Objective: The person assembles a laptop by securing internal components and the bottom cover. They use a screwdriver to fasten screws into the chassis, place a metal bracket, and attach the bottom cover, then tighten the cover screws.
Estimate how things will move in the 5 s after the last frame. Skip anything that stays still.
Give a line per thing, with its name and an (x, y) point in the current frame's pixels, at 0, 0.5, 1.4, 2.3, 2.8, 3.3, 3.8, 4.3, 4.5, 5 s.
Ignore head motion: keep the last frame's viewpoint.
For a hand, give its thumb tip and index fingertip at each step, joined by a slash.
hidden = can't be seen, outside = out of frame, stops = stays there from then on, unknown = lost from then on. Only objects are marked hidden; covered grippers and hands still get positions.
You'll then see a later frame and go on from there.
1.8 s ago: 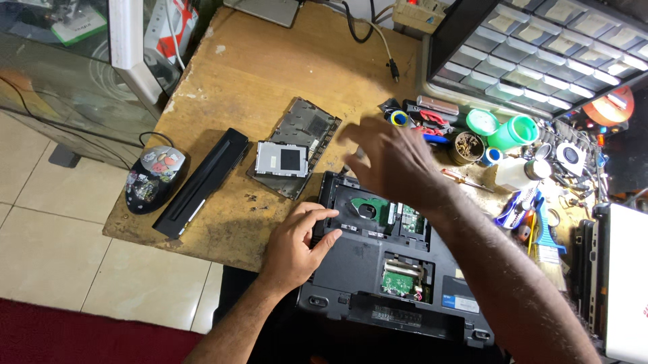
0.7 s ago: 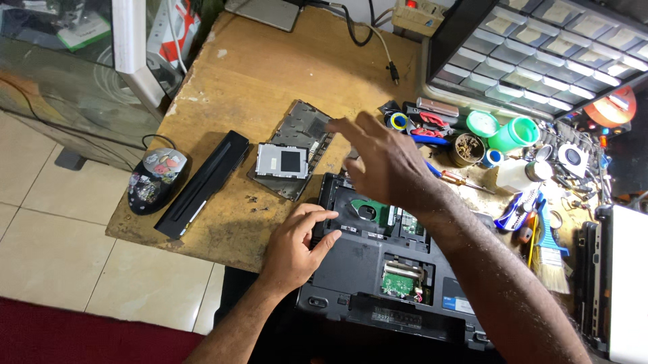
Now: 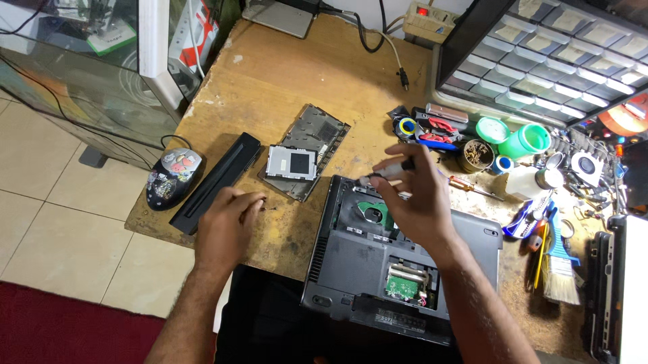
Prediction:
grey and black screwdriver: (390, 172) (417, 201) (418, 248) (409, 238) (410, 218) (400, 179) (397, 175) (391, 171) (391, 172) (384, 172)
left hand: (258, 204)/(260, 196) (262, 200)/(262, 201) (356, 245)/(350, 239) (356, 243)/(353, 242) (361, 246)/(349, 209) (348, 231)/(344, 213) (348, 227)/(346, 212) (349, 230)/(347, 219) stops
right hand: (374, 180)/(389, 153) (407, 207)/(427, 182) (418, 254)/(447, 240) (402, 246)/(411, 226) (394, 223)/(403, 204) (396, 183)/(405, 165) (389, 180)/(393, 163) (386, 173)/(390, 162) (386, 173)/(387, 164) (376, 169)/(371, 157)

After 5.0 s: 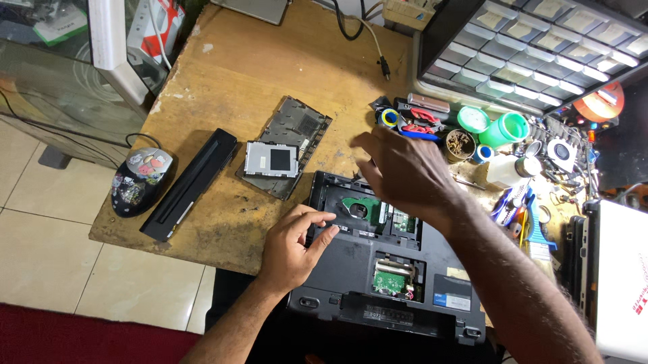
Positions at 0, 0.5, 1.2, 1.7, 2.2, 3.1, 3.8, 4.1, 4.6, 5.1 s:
grey and black screwdriver: (370, 167) (368, 164) (373, 164) (370, 167) (370, 168) (379, 167) (416, 185) (437, 198) (434, 248) (440, 271)
left hand: (336, 228)/(333, 217) (336, 227)/(335, 217) (336, 226)/(336, 217) (333, 227)/(334, 219) (333, 226)/(334, 219) (249, 197)/(248, 194) (248, 197)/(241, 199) (244, 194)/(240, 197) (330, 245)/(322, 248) (384, 261)/(379, 260)
right hand: (362, 164)/(356, 152) (363, 172)/(350, 141) (368, 164)/(363, 151) (361, 162)/(358, 152) (364, 165)/(361, 158) (369, 176)/(372, 147) (406, 189)/(424, 160) (425, 204)/(447, 175) (436, 250)/(461, 229) (438, 274)/(468, 261)

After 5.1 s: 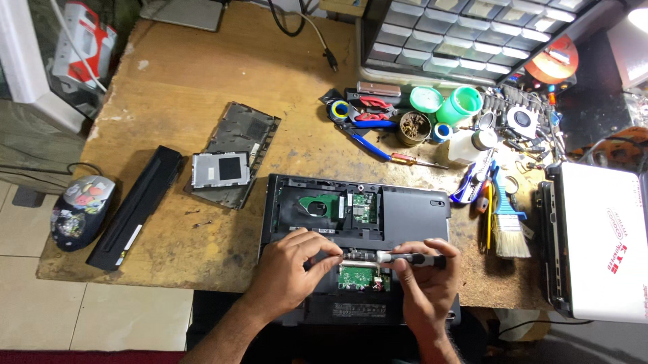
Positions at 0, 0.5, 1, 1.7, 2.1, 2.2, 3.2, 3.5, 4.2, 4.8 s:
grey and black screwdriver: (401, 259) (401, 265) (406, 264) (402, 265) (402, 262) (405, 258) (411, 197) (401, 195) (396, 200) (400, 196)
left hand: (341, 258)/(337, 258) (338, 255)/(337, 255) (345, 260)/(341, 255) (348, 260)/(348, 242) (349, 255)/(349, 243) (350, 258)/(348, 233) (339, 257)/(340, 236) (338, 256)/(340, 234) (341, 257)/(344, 235) (343, 258)/(346, 239)
right hand: (400, 263)/(428, 245) (401, 272)/(445, 254) (404, 275)/(438, 253) (404, 270)/(434, 260) (403, 272)/(435, 258) (408, 267)/(440, 253) (406, 208)/(417, 185) (398, 200)/(401, 188) (392, 195)/(401, 191) (396, 193)/(391, 177)

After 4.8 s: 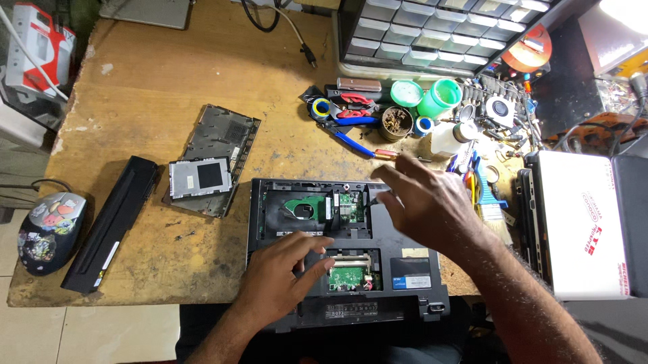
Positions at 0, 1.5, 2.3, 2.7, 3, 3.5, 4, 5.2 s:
left hand: (331, 263)/(333, 242) (329, 263)/(332, 237) (329, 264)/(332, 240) (330, 264)/(332, 240) (330, 262)/(331, 240) (327, 263)/(329, 243) (257, 258)/(264, 249) (228, 243)/(226, 241)
right hand: (380, 193)/(375, 178) (381, 200)/(368, 165) (374, 198)/(374, 179) (382, 196)/(372, 172) (373, 193)/(376, 181) (373, 196)/(375, 179) (373, 198)/(376, 180) (380, 201)/(384, 169)

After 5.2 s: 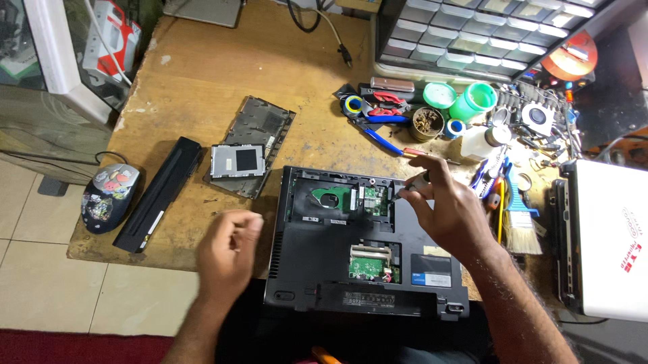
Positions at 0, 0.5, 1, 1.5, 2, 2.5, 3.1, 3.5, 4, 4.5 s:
grey and black screwdriver: (413, 185) (427, 241) (416, 252) (412, 250) (436, 241) (420, 242) stops
left hand: (258, 221)/(256, 219) (352, 254)/(351, 238) (351, 256)/(351, 239) (351, 255)/(355, 244) (355, 256)/(355, 231) (354, 255)/(357, 236) stops
right hand: (405, 194)/(411, 162) (415, 248)/(450, 222) (406, 260)/(442, 242) (400, 260)/(432, 242) (422, 247)/(444, 224) (420, 252)/(417, 231) (414, 251)/(408, 228) (407, 241)/(405, 219) (409, 246)/(403, 212) (411, 240)/(411, 222)

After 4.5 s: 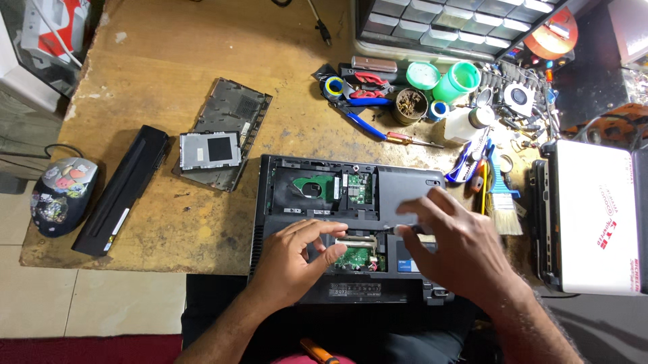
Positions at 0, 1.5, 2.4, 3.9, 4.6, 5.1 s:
grey and black screwdriver: (413, 230) (412, 229) (415, 224) (406, 236) (399, 236) (382, 234)
left hand: (343, 248)/(346, 228) (307, 237)/(309, 232) (187, 209)/(187, 205) (337, 245)/(331, 240) (335, 243)/(331, 237) (317, 255)/(310, 208)
right hand: (401, 229)/(400, 211) (396, 232)/(409, 216) (404, 234)/(413, 221) (392, 248)/(428, 223) (388, 241)/(424, 228) (366, 243)/(400, 226)

